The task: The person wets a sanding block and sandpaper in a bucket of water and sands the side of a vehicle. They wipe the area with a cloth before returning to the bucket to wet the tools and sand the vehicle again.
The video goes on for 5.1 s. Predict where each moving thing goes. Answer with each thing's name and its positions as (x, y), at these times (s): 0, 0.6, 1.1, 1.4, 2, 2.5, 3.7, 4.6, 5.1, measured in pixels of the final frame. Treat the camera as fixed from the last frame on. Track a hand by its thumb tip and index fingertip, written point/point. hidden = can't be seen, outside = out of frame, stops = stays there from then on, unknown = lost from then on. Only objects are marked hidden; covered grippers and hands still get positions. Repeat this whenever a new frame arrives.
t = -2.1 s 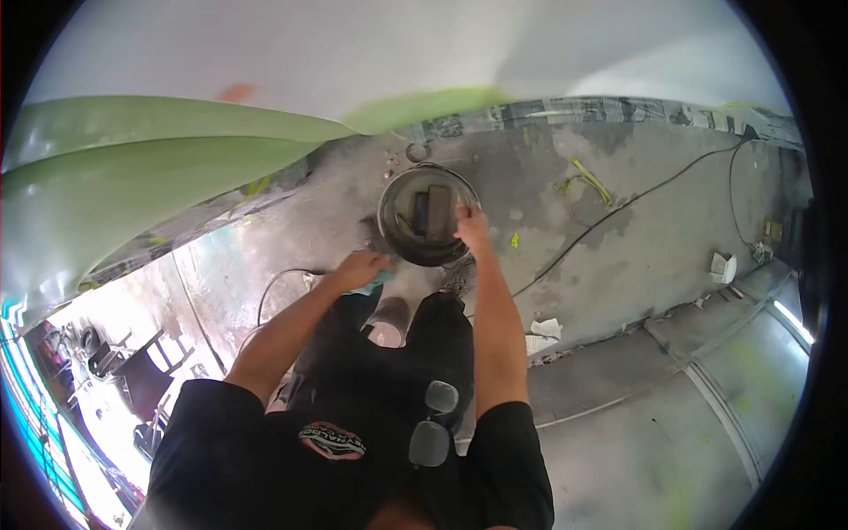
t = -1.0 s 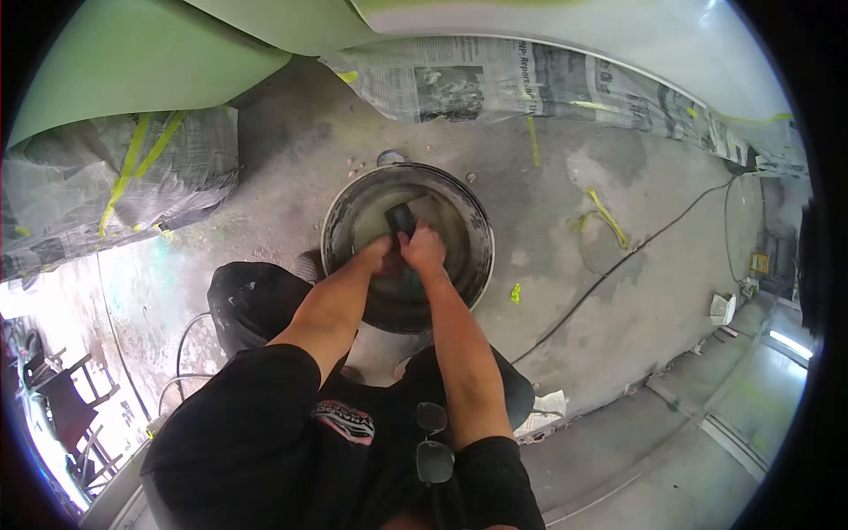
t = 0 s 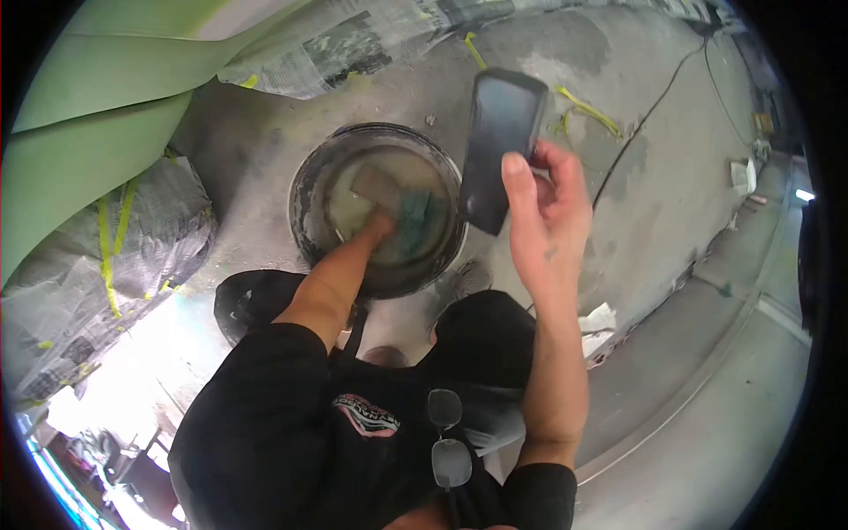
black sanding block: (501, 148) (480, 145) (417, 252) (454, 218) (393, 194) hidden hidden (406, 207) (401, 192)
folded yellow-backed sandpaper: (378, 187) (377, 216) (357, 248) (359, 237) (362, 234) (342, 235) (305, 221) (328, 224) (293, 218)
worn yellow-backed sandpaper sheet: hidden hidden hidden hidden hidden (440, 155) (423, 167) (399, 179) (421, 210)
white and green toothbrush: hidden (378, 246) (377, 280) (376, 274) (349, 170) (387, 207) (331, 197) (366, 170) hidden
left hand: (394, 222)/(389, 209) (370, 223)/(372, 209) (357, 256)/(365, 224) (359, 249)/(355, 203) (380, 267)/(362, 194) (344, 242)/(349, 207) (294, 225)/(297, 205) (311, 235)/(309, 202) (279, 235)/(275, 199)
right hand: (509, 159)/(527, 141) (513, 132)/(479, 131) (425, 210)/(412, 215) (471, 170)/(440, 189) (351, 221)/(412, 161) (454, 176)/(421, 173) (459, 179)/(422, 188) (382, 234)/(427, 192) (375, 217)/(433, 170)

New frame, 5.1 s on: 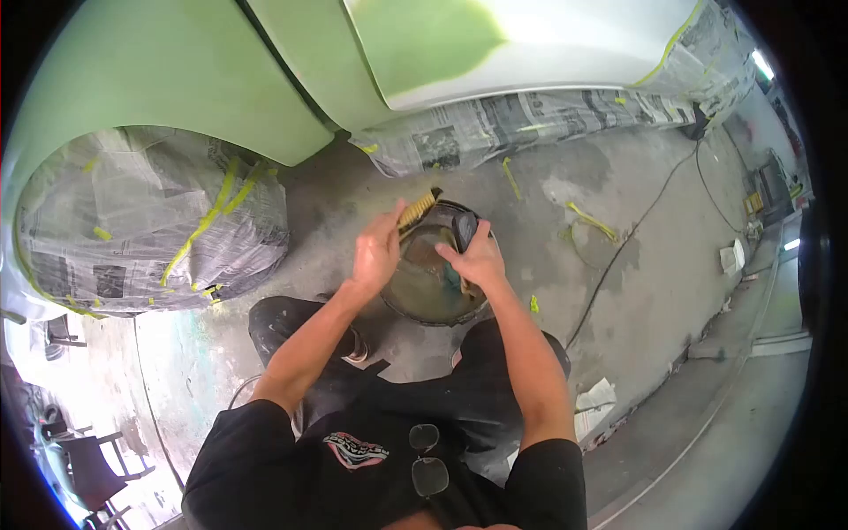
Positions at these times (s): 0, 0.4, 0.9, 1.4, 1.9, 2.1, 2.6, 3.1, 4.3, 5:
black sanding block: (465, 232) (466, 228) (434, 229) (403, 195) (400, 53) outside outside hidden hidden outside
folded yellow-backed sandpaper: (417, 211) (420, 215) (407, 219) (385, 211) (374, 57) outside outside hidden outside outside
worn yellow-backed sandpaper sheet: (464, 272) (445, 279) stops
left hand: (394, 228)/(404, 203) (402, 224)/(406, 203) (408, 218)/(405, 196) (383, 204)/(396, 188) (373, 205)/(392, 202) (393, 220)/(399, 211) (379, 213)/(388, 203) (392, 220)/(396, 205) (398, 213)/(405, 202) (398, 215)/(404, 206)
right hand: (446, 245)/(483, 226) (468, 206)/(467, 216) (425, 217)/(445, 191) (388, 199)/(427, 167) (375, 76)/(430, 24) outside outside unknown

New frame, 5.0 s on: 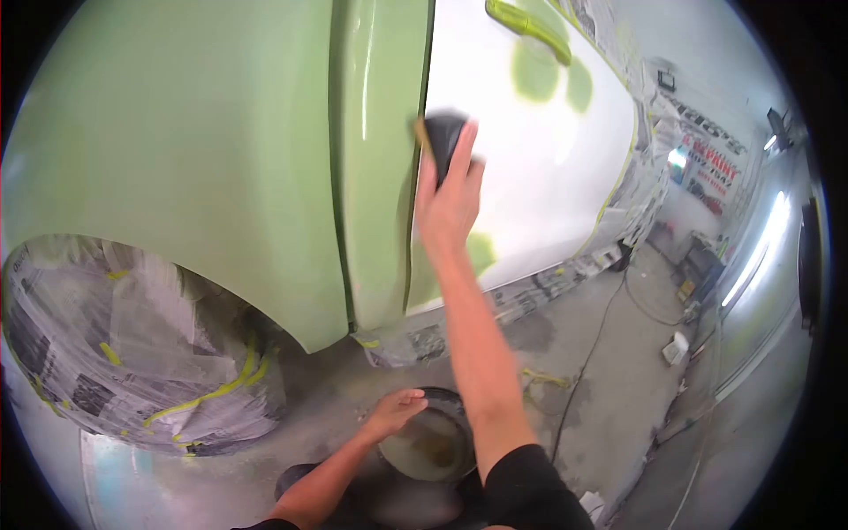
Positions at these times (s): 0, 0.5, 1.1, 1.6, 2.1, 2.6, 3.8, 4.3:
black sanding block: (444, 143) (453, 124) (437, 184) (436, 183) (439, 180) (461, 117) (440, 170) (457, 122)
folded yellow-backed sandpaper: (424, 138) (432, 121) (417, 185) (419, 190) (420, 183) (440, 114) (419, 168) (437, 118)
left hand: (424, 403)/(421, 395) (434, 404)/(434, 393) (391, 315)/(393, 300) (418, 122)/(425, 78) (402, 179)/(401, 133) (426, 433)/(419, 403) (439, 418)/(430, 393) (428, 430)/(422, 406)
right hand: (427, 163)/(475, 127) (441, 140)/(486, 101) (424, 202)/(466, 166) (424, 207)/(464, 167) (427, 202)/(468, 162) (448, 133)/(494, 94) (430, 179)/(471, 142) (445, 142)/(487, 102)

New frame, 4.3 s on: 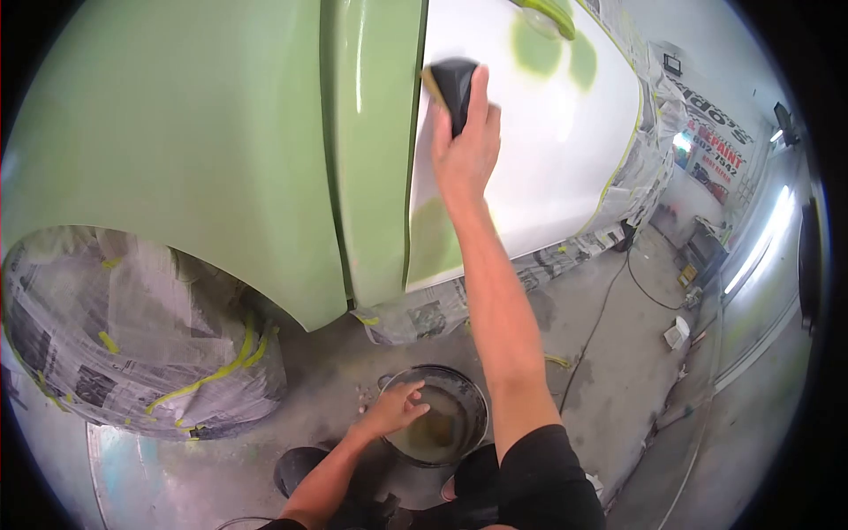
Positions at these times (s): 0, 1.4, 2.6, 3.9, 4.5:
black sanding block: (454, 91) (445, 94) (433, 372) (423, 405) (439, 434)
folded yellow-backed sandpaper: (433, 87) (434, 97) (449, 374) (425, 392) (453, 398)
left hand: (428, 409)/(421, 384) (424, 413)/(419, 389) (464, 75)/(472, 16) (435, 400)/(425, 396) (434, 386)/(438, 384)
right hand: (442, 113)/(485, 71) (442, 130)/(472, 77) (456, 383)/(470, 351) (452, 385)/(460, 380) (446, 383)/(443, 378)

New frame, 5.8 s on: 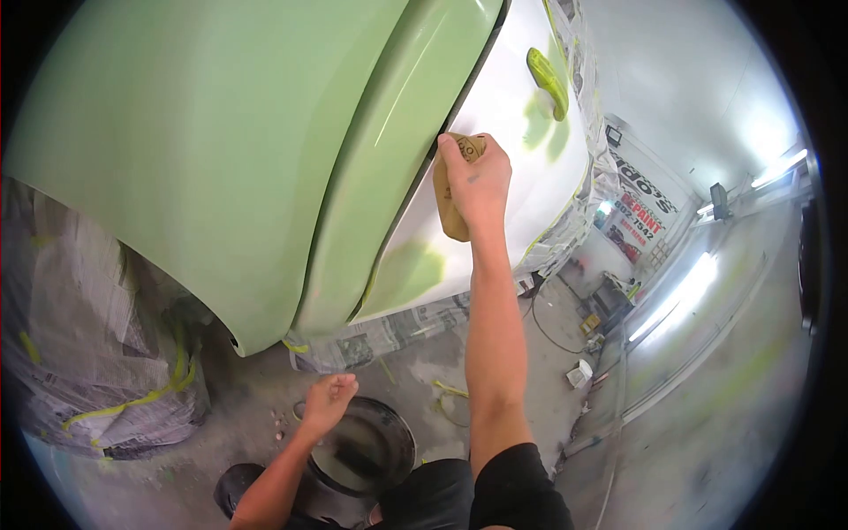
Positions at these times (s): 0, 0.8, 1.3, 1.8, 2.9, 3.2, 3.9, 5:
folded yellow-backed sandpaper: (454, 185) (468, 150) (466, 148) (465, 158) (432, 231) (462, 174) (443, 222) (416, 405)
left hand: (354, 385)/(352, 378) (348, 389)/(343, 380) (344, 390)/(339, 381) (345, 393)/(337, 381) (350, 403)/(342, 389) (353, 402)/(345, 388) (359, 406)/(350, 392) (347, 430)/(337, 413)
right hand: (445, 138)/(456, 150) (463, 104)/(466, 120) (464, 98)/(466, 114) (461, 108)/(467, 125) (416, 233)/(428, 199) (453, 122)/(458, 133) (430, 168)/(435, 182) (399, 382)/(403, 383)

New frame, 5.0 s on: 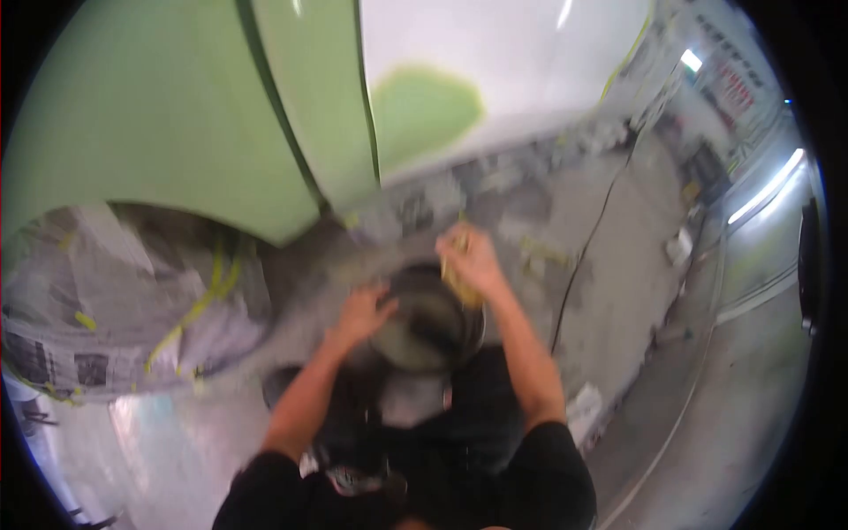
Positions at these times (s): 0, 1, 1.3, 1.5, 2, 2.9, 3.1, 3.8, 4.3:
folded yellow-backed sandpaper: (458, 272) (523, 269) (515, 264) (504, 266) (479, 266) (448, 342) stops
blue-green cloth: hidden hidden hidden (436, 332) (428, 314) (408, 271) (410, 290) stops
left hand: (394, 305)/(385, 286) (431, 362)/(420, 356) (450, 336)/(448, 333) (421, 351)/(419, 346) (427, 343)/(423, 343) (411, 255)/(410, 255) (401, 302)/(406, 302) (422, 285)/(431, 282) (441, 331)/(446, 317)
right hand: (439, 244)/(447, 246) (518, 256)/(528, 261) (505, 255)/(517, 257) (492, 259)/(506, 259) (465, 266)/(481, 259) (439, 304)/(424, 286) (447, 293)/(431, 276) (450, 311)/(446, 277) (434, 307)/(422, 282)

